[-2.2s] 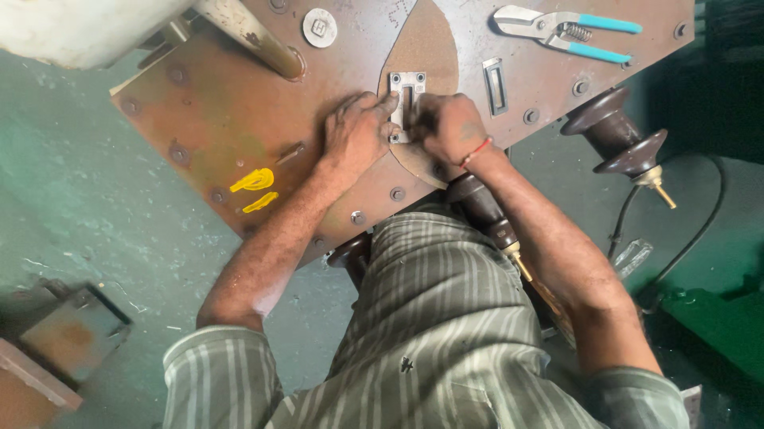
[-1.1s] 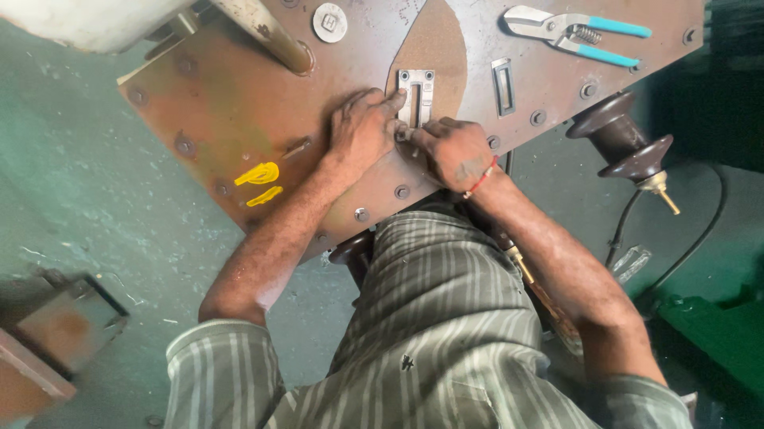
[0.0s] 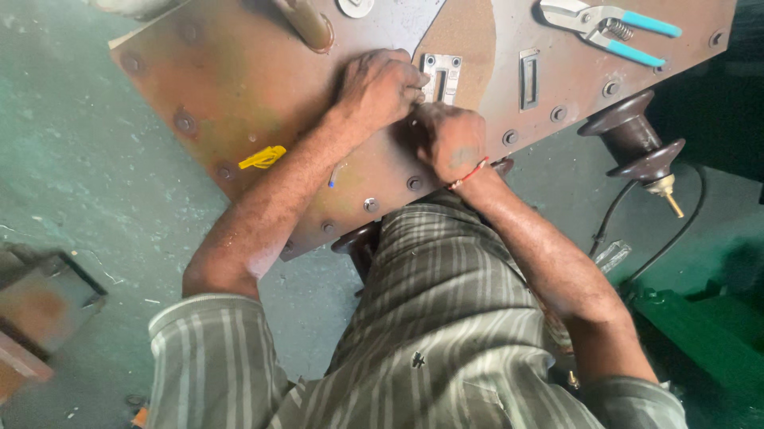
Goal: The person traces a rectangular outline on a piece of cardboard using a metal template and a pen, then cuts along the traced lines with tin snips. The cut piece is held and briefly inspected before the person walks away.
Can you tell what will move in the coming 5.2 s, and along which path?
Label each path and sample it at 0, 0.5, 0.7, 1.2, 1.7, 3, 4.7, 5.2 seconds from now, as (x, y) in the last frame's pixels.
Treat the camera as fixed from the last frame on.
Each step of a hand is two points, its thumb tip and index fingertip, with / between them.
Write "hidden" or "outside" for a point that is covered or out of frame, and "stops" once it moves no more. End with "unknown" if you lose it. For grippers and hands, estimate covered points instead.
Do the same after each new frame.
brown cardboard sheet: (470, 60) (470, 60) (470, 60) (470, 60) (470, 60) (470, 60) (450, 92) (451, 86)
slotted metal template: (439, 86) (438, 91) (436, 82) (433, 92) (433, 73) (428, 87) (340, 76) (340, 76)
thin pen refill: (449, 137) (448, 130) (441, 140) (422, 165) hidden (483, 132) hidden hidden
left hand: (416, 96)/(420, 83) (417, 95)/(419, 82) (410, 90)/(419, 80) (415, 94)/(417, 80) (406, 87)/(415, 78) (411, 92)/(414, 73) (413, 140)/(387, 106) (411, 150)/(387, 117)
right hand: (420, 147)/(417, 112) (437, 132)/(435, 127) (426, 116)/(420, 108) (424, 161)/(417, 145) (418, 111)/(420, 107) (474, 132)/(476, 127) unknown

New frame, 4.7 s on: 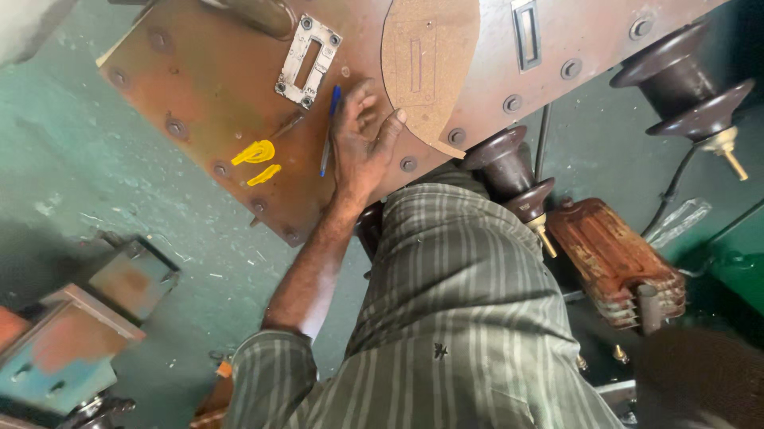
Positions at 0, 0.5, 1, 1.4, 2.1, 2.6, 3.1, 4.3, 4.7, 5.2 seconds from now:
blue ballpoint pen: (330, 131) (330, 131) (330, 125) (354, 134) (426, 174) (431, 195) (481, 207) (487, 206) (494, 203) (500, 209)
thin pen refill: hidden hidden hidden (518, 137) (550, 132) (554, 177) (593, 218) (573, 202) hidden hidden
left hand: (400, 117)/(370, 83) (399, 127)/(370, 95) (344, 146)/(322, 119) (353, 159)/(356, 132) (436, 187)/(445, 175) (444, 169)/(466, 175) (491, 225)/(496, 202) (493, 224)/(496, 205) (501, 224)/(504, 213) (504, 228)/(508, 224)

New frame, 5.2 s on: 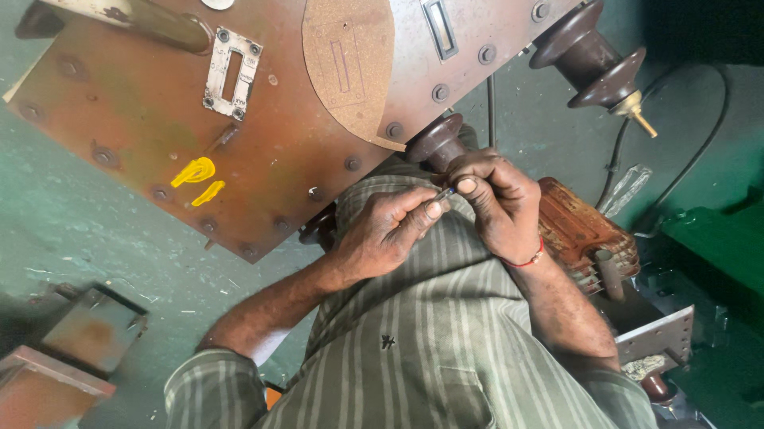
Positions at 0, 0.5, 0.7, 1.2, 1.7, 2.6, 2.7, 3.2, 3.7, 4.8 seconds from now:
blue ballpoint pen: (442, 194) (404, 196) (390, 183) (398, 181) (422, 179) (415, 191) (413, 202) (476, 195) (583, 184) (475, 195)
left hand: (438, 207)/(445, 204) (405, 171)/(427, 175) (376, 149)/(403, 151) (379, 160)/(404, 157) (413, 194)/(418, 181) (410, 205)/(413, 143) (408, 209)/(416, 142) (349, 127)/(270, 61) (402, 197)/(360, 96) (442, 211)/(447, 198)
right hand: (460, 182)/(456, 180) (451, 176)/(442, 146) (409, 201)/(421, 157) (410, 178)/(419, 160) (470, 174)/(447, 154) (445, 199)/(427, 181) (437, 207)/(422, 190) (739, 223)/(737, 204) (642, 211)/(637, 182) (491, 195)/(485, 182)

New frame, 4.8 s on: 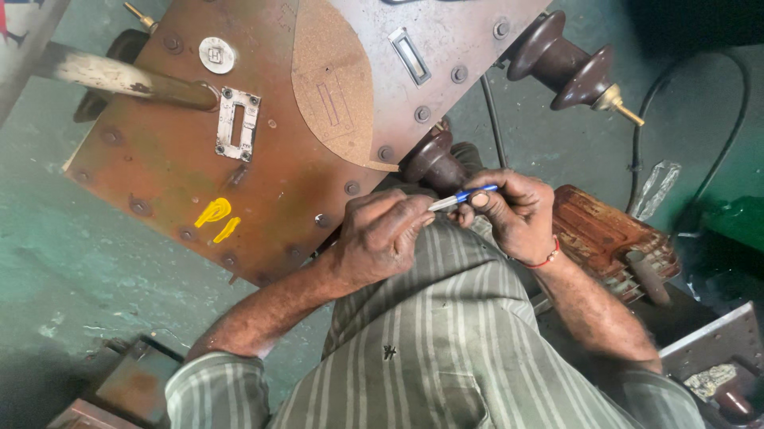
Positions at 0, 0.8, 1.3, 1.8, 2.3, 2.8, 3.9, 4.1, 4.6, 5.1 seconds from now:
brown cardboard sheet: (333, 86) (333, 86) (342, 100) (337, 92) (336, 83) (315, 88) (294, 88) stops
teal-handled tin snips: outside outside outside outside outside outside (394, 115) (402, 141) (422, 128) (398, 144)
left hand: (427, 216)/(428, 202) (349, 157)/(286, 124) (361, 114)/(324, 72) (330, 142)/(248, 113) (342, 227)/(340, 226) (336, 136)/(325, 126) (380, 98)/(405, 103) (383, 109)/(412, 121) (434, 108)/(454, 121) (410, 118)/(435, 120)

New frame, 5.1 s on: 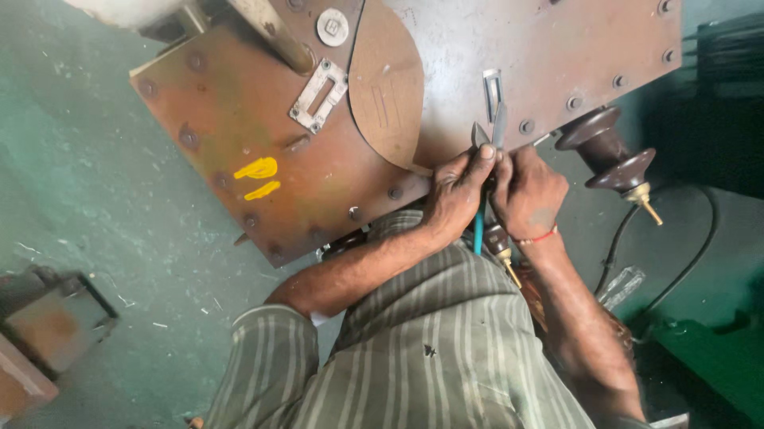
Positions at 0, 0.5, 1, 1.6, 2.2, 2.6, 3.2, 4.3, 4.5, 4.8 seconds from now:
brown cardboard sheet: (386, 88) (386, 88) (383, 92) (445, 51) (477, 50) (472, 60) (473, 67) (452, 103) (452, 101) (454, 117)
teal-handled tin snips: (491, 169) (497, 165) (493, 165) (529, 181) (503, 183) (503, 189) (505, 187) (499, 189) (499, 190) (510, 187)
left hand: (489, 151)/(503, 161) (489, 118)/(508, 134) (377, 134)/(337, 108) (460, 94)/(462, 76) (510, 112)/(515, 95) (508, 128)/(513, 112) (507, 132)/(516, 121) (491, 155)/(490, 125) (487, 159)/(485, 131) (489, 168)/(489, 162)
right hand: (501, 157)/(517, 164) (462, 243)/(456, 234) (464, 248)/(455, 227) (489, 266)/(474, 238) (477, 272)/(460, 243) (472, 273)/(453, 245) (470, 256)/(463, 247) (469, 247)/(466, 242) stops

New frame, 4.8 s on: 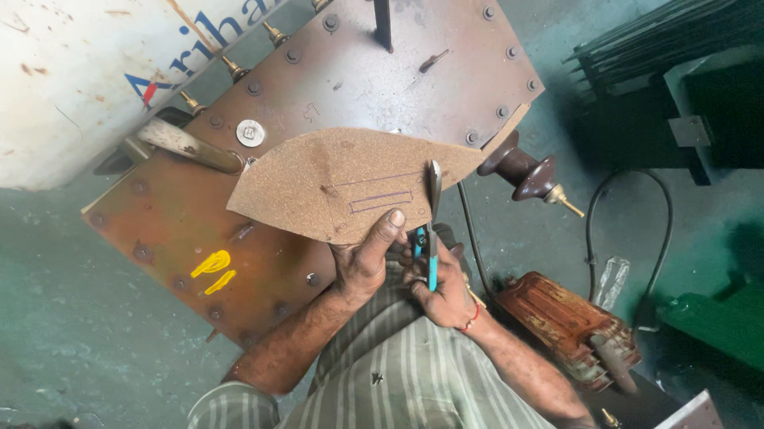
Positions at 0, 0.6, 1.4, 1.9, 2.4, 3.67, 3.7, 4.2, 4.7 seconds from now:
brown cardboard sheet: (344, 184) (336, 191) (290, 155) (333, 117) (352, 129) (364, 120) (363, 119) (365, 112) (375, 131)
teal-handled tin snips: (431, 224) (430, 212) (404, 224) (413, 230) (417, 242) (419, 247) (418, 247) (416, 239) (421, 242)
left hand: (394, 215)/(395, 210) (394, 222)/(395, 216) (305, 204)/(308, 177) (327, 159)/(335, 134) (339, 175)/(348, 135) (350, 187)/(360, 150) (349, 186)/(360, 150) (362, 176)/(369, 156) (372, 195)/(378, 184)
right hand: (414, 283)/(408, 277) (415, 274)/(410, 271) (423, 291)/(414, 284) (434, 309)/(420, 302) (434, 324)/(420, 321) (416, 306)/(410, 301) (416, 304)/(410, 301) (415, 300)/(406, 295) (419, 296)/(412, 291)

